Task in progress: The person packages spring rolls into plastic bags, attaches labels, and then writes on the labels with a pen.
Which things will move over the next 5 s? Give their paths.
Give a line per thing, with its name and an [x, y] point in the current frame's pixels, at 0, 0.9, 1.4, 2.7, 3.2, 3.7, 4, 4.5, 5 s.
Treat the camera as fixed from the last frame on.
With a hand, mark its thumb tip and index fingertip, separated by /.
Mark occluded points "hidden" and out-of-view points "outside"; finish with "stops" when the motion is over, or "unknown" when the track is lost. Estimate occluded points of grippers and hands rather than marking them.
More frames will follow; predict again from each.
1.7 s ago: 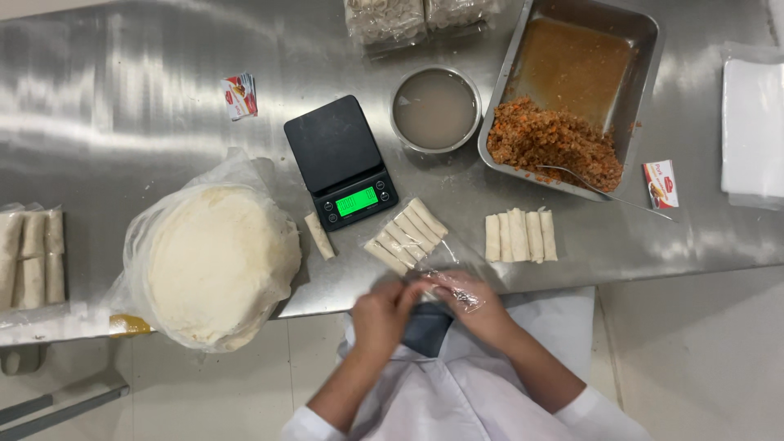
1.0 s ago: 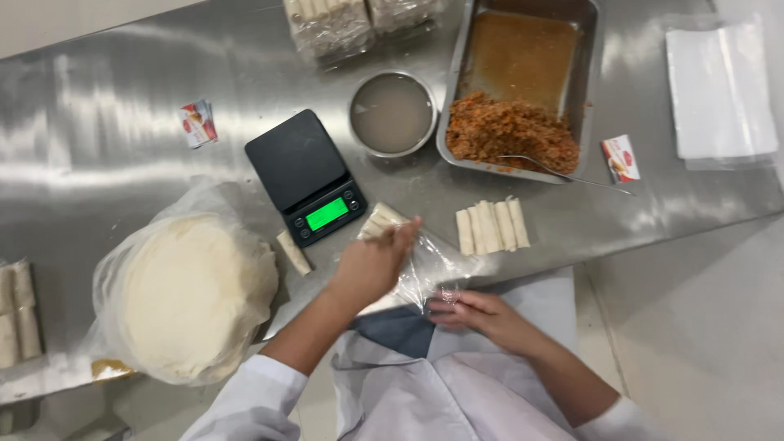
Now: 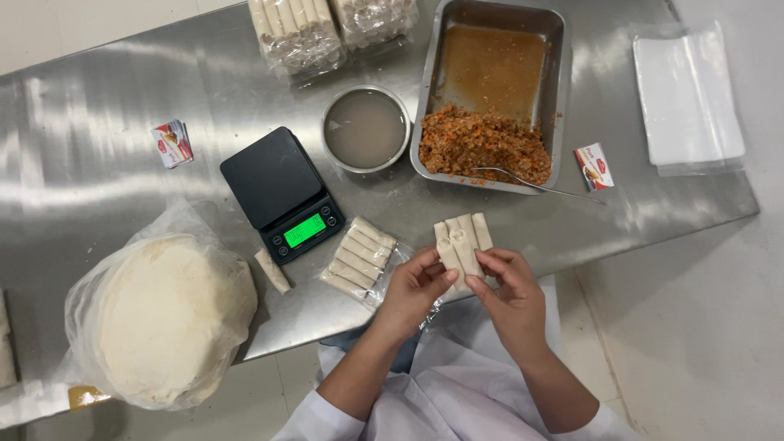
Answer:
bunch of five spring rolls: [459, 249] [451, 264] [419, 254] [425, 275] [442, 287] [452, 297] [509, 299] [445, 302] [408, 284]
left hand: [465, 278]/[461, 250] [484, 260]/[478, 265] [430, 242]/[436, 238] [442, 274]/[437, 262] [455, 288]/[453, 290] [458, 287]/[465, 285] [467, 348]/[464, 337] [424, 311]/[422, 297] [362, 274]/[339, 237]
right hand: [468, 285]/[478, 254] [479, 276]/[480, 254] [479, 253]/[483, 234] [469, 279]/[464, 264] [470, 308]/[479, 272] [467, 346]/[478, 279] [524, 327]/[522, 284] [455, 332]/[463, 282] [423, 311]/[436, 265]

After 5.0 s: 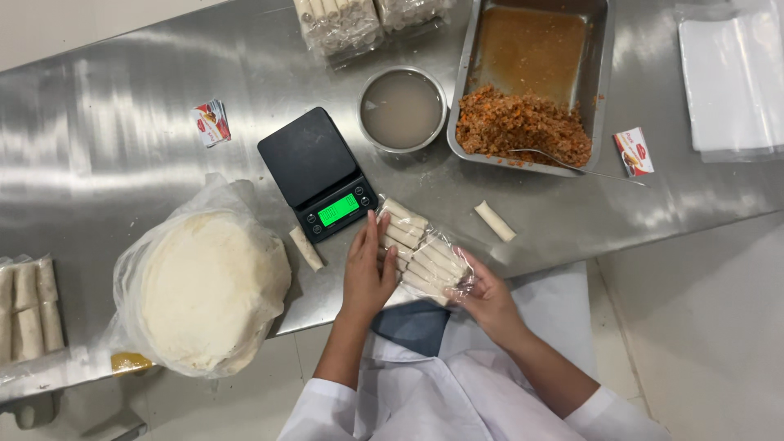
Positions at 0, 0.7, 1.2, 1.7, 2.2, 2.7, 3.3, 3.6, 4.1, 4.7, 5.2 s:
clear plastic bag of spring rolls: [419, 251] [417, 247] [418, 244] [418, 249] [417, 243] [422, 257] [422, 263] [420, 262] [431, 266] [426, 261] [424, 257]
bunch of five spring rolls: [436, 269] [443, 264] [440, 258] [440, 258] [440, 256] [446, 256] [452, 264] [453, 272] [460, 278] [459, 257] [458, 250]
single spring roll: [495, 222] [495, 222] [507, 280] [438, 306] hidden hidden hidden hidden hidden hidden hidden
red and white label: [633, 152] [633, 152] [633, 152] [633, 152] [633, 152] [633, 152] [633, 152] [633, 152] [633, 152] [636, 151] [558, 262]
left hand: [393, 257]/[373, 219] [439, 290]/[454, 266] [447, 309]/[436, 280] [451, 322]/[449, 316] [425, 297]/[427, 279] [449, 316]/[450, 285] [440, 293]/[458, 272] [448, 304]/[456, 299] [442, 281]/[451, 261] [474, 293]/[478, 259] [541, 292]/[527, 268]
right hand: [451, 296]/[465, 252] [472, 290]/[467, 273] [508, 297]/[511, 281] [464, 333]/[451, 312] [452, 299]/[455, 298] [503, 279]/[494, 261] [483, 308]/[476, 291] [470, 308]/[464, 309] [473, 295]/[475, 307] [628, 166]/[647, 165] [555, 284]/[553, 287]

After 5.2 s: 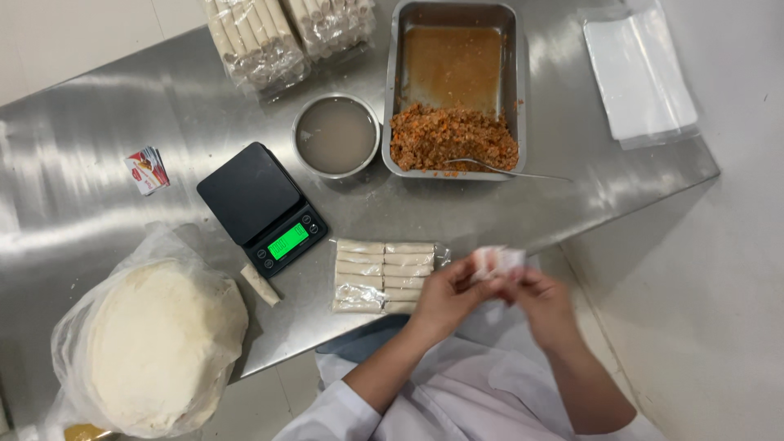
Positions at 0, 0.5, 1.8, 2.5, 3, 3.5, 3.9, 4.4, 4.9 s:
clear plastic bag of spring rolls: [386, 276] [386, 276] [388, 275] [382, 276] [373, 285] stops
red and white label: [503, 262] [458, 273] [422, 282] [378, 281] [369, 287] stops
red and white label: [488, 262] [425, 278] [344, 274] [357, 278] [379, 272] [321, 116] [297, 82] [267, 41] [268, 21]
clear plastic bag of spring rolls: [251, 31] [251, 31] [251, 31] [251, 31] [251, 31] [251, 31] [225, 11] [217, 4] [226, 8]
left hand: [495, 291]/[481, 270] [440, 277]/[440, 275] [355, 282]/[357, 271] [360, 282]/[367, 274] [382, 277]/[385, 283] [256, 124]/[248, 113] [251, 69]/[245, 70] [248, 59]/[250, 57] [251, 53]/[253, 48]
right hand: [511, 281]/[510, 284] [477, 271]/[478, 269] [447, 288]/[447, 281] [407, 284]/[408, 280] [453, 294]/[452, 287] [313, 125]/[321, 125] [275, 85]/[289, 86] [243, 33]/[250, 41] [235, 5]/[250, 1]

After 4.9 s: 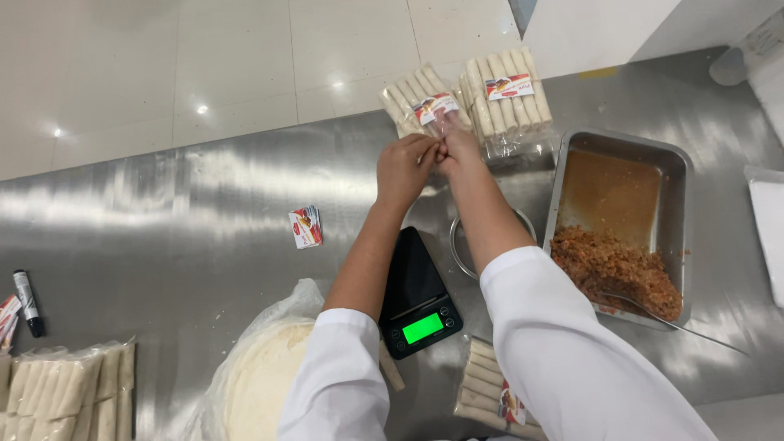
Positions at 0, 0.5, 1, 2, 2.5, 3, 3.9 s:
clear plastic bag of spring rolls: [488, 388] [488, 388] [488, 388] [502, 321] [360, 157] stops
red and white label: [513, 405] [513, 405] [513, 405] [492, 330] [357, 153] stops
red and white label: [436, 108] [429, 115] [434, 112] [368, 159] hidden hidden hidden
clear plastic bag of spring rolls: [424, 104] [423, 108] [428, 106] [367, 153] hidden hidden hidden
left hand: [441, 148]/[443, 143] [420, 117]/[397, 132] [422, 116]/[406, 113] [323, 227]/[294, 226] [309, 228]/[295, 221] [302, 229]/[286, 218] [293, 235]/[275, 208]
right hand: [431, 102]/[438, 97] [432, 118]/[431, 119] [449, 122]/[445, 126] [500, 308]/[498, 300] [376, 150]/[385, 140] [312, 235]/[328, 217] [315, 225]/[318, 215]

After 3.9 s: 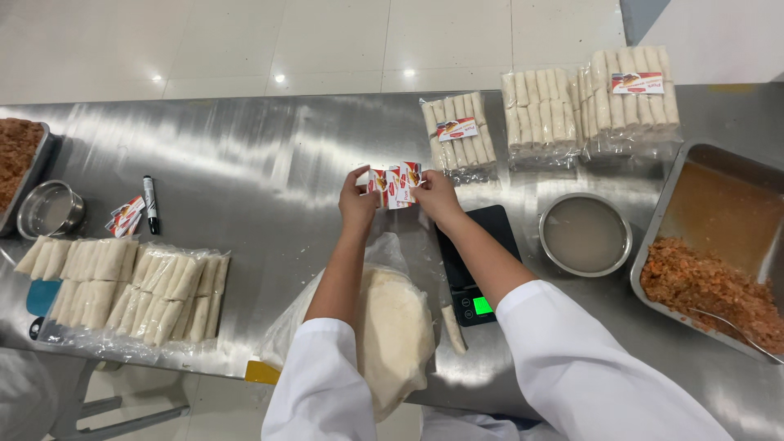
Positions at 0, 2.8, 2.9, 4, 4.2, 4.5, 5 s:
bunch of three red and white labels: [377, 186] [619, 371] [626, 373] [582, 351] stops
ballpoint pen with blue end: hidden hidden hidden [708, 374] [669, 368] [666, 387] [664, 386]
right hand: [404, 189]/[407, 181] [617, 406]/[613, 390] outside/[590, 421] [689, 359]/[667, 364] [639, 351]/[630, 356] [619, 360]/[626, 375] [617, 362]/[627, 381]

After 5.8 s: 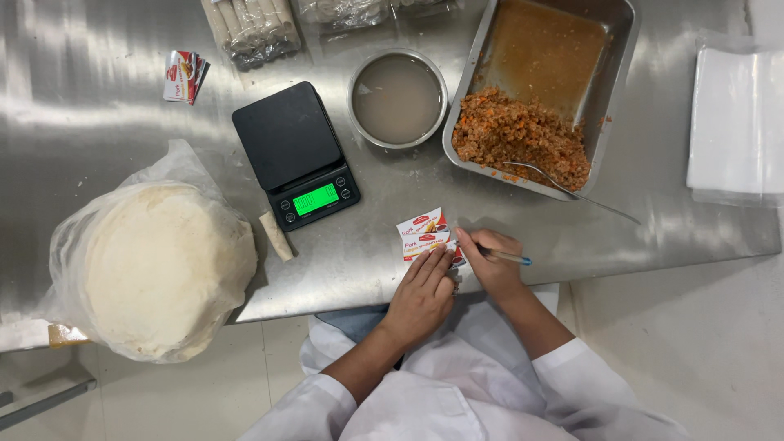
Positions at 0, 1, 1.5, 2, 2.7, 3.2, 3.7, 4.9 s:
bunch of three red and white labels: [429, 239] [430, 245] [429, 244] [429, 245] [436, 242] [435, 245] [435, 246] [441, 251]
ballpoint pen with blue end: [494, 252] [491, 258] [487, 260] [488, 260] [505, 219] [485, 221] [483, 223] [515, 264]
left hand: [456, 291]/[449, 287] [450, 291]/[438, 290] [450, 292]/[441, 286] [449, 292]/[441, 286] [454, 289]/[440, 278] [455, 291]/[436, 274] [455, 291]/[435, 275] [450, 275]/[432, 266]
right hand: [459, 237]/[468, 254] [452, 241]/[457, 257] [450, 243]/[455, 260] [452, 243]/[459, 259] [466, 204]/[467, 223] [447, 211]/[453, 228] [445, 211]/[451, 228] [460, 244]/[469, 274]

